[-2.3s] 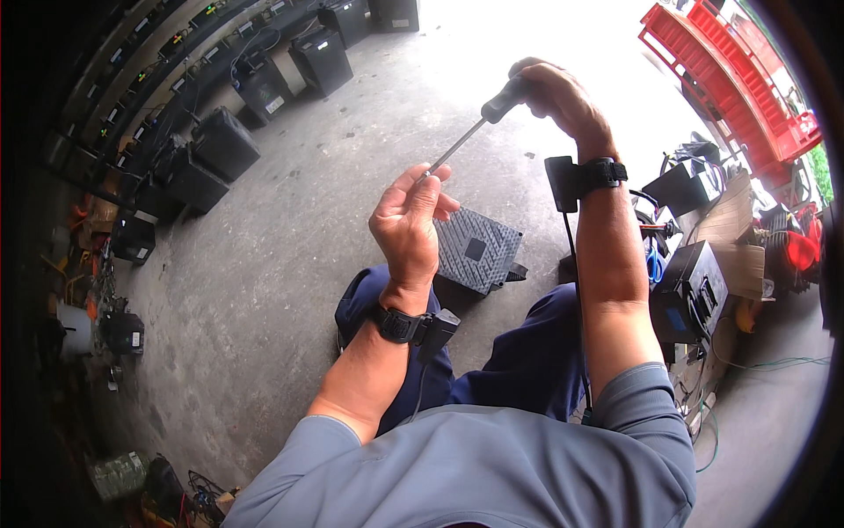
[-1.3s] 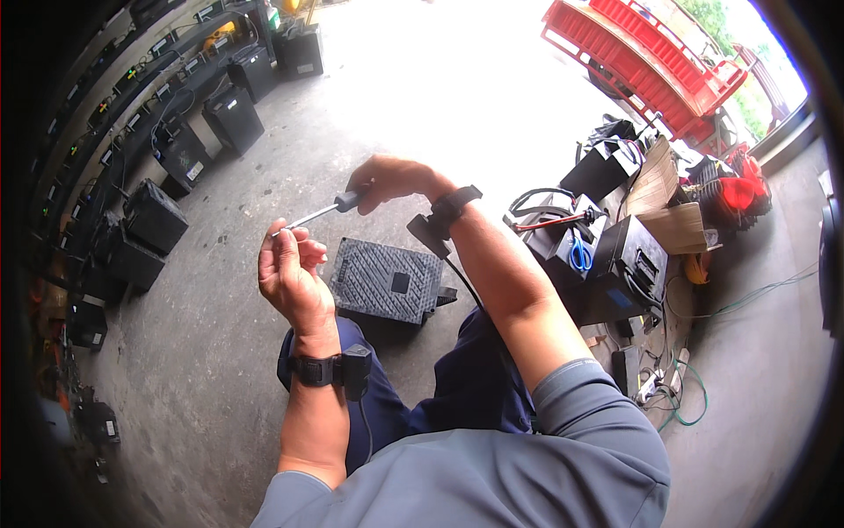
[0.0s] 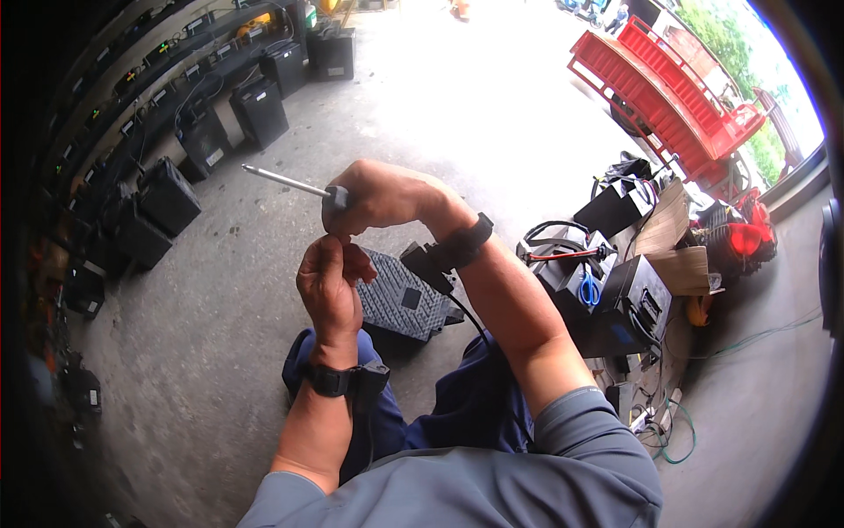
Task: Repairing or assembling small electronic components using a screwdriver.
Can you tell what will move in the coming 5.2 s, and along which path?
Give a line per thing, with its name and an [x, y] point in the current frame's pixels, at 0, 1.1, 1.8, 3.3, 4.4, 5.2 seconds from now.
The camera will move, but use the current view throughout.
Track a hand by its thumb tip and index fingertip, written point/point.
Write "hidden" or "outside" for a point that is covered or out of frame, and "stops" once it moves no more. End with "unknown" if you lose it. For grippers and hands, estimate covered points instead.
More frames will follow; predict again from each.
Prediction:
gray-handled screwdriver: [328, 195] [334, 192] [346, 171] [347, 185] [350, 175] [348, 188]
right hand: [340, 228]/[336, 225] [337, 226]/[341, 228] [345, 210]/[351, 211] [348, 225]/[342, 221] [348, 210]/[348, 210] [346, 217]/[347, 218]

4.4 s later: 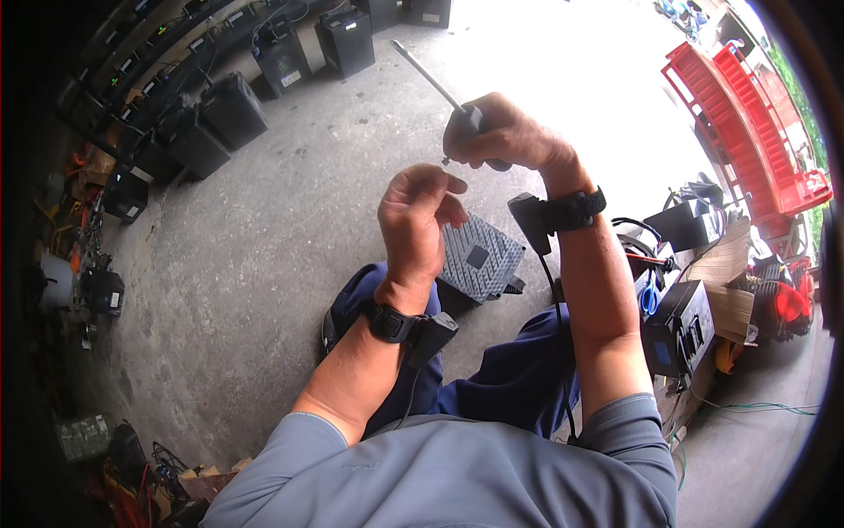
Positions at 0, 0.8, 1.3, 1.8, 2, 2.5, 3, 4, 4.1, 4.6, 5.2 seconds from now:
gray-handled screwdriver: [463, 112] [455, 126] [464, 112] [418, 126] [413, 125] [424, 121] [430, 123] [558, 70] [632, 122] [712, 324] [705, 316]
small dark screw: [446, 161] [444, 165] [443, 168] hidden hidden hidden hidden [535, 111] hidden hidden hidden
left hand: [438, 176]/[441, 171] [440, 176]/[443, 169] [442, 182]/[438, 171] [427, 175]/[425, 164] [417, 172]/[417, 161] [430, 175]/[428, 169] [427, 174]/[425, 165] [413, 166]/[418, 164] [403, 167]/[410, 165] [439, 182]/[446, 184] [444, 191]/[446, 190]
right hand: [454, 148]/[452, 148] [447, 156]/[447, 157] [453, 150]/[453, 148] [431, 165]/[436, 161] [424, 168]/[430, 161] [436, 166]/[437, 163] [439, 166]/[437, 167] [547, 107]/[544, 110] [620, 146]/[620, 155] [704, 336]/[706, 333] [698, 324]/[702, 322]

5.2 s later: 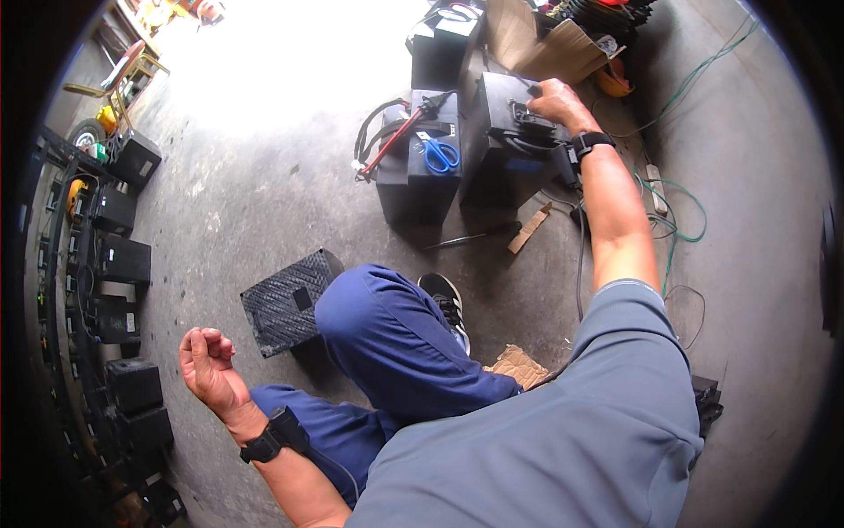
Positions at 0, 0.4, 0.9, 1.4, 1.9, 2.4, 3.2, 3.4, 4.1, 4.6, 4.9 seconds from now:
gray-handled screwdriver: [530, 88] [434, 148] [338, 227] [314, 240] [316, 246] stops
left hand: [192, 335]/[195, 329] [201, 326]/[204, 318] [206, 328]/[207, 323] [204, 327]/[207, 321] [209, 318]/[213, 312] [214, 314]/[219, 311] stops
right hand: [530, 103]/[536, 95] [457, 167]/[447, 151] [349, 220]/[345, 207] [315, 223]/[310, 213] [304, 238]/[315, 221] [317, 239]/[316, 228] [314, 239]/[320, 225] [314, 240]/[317, 227] [320, 238]/[320, 223] [320, 238]/[317, 229] [318, 235]/[327, 222]

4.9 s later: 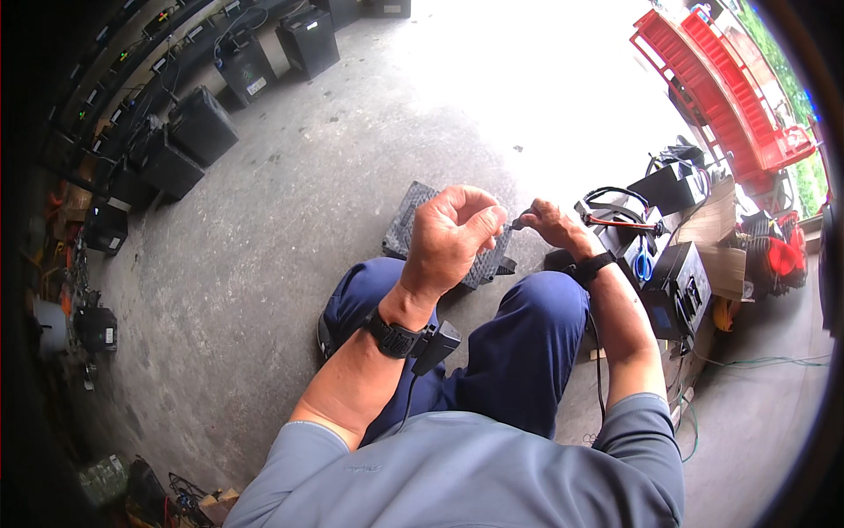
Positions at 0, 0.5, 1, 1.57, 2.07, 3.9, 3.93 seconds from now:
left hand: [501, 211]/[498, 210] [500, 210]/[498, 209] [501, 214]/[499, 214] [506, 214]/[503, 213] [509, 215]/[505, 213] [515, 224]/[511, 222] [515, 224]/[511, 222]

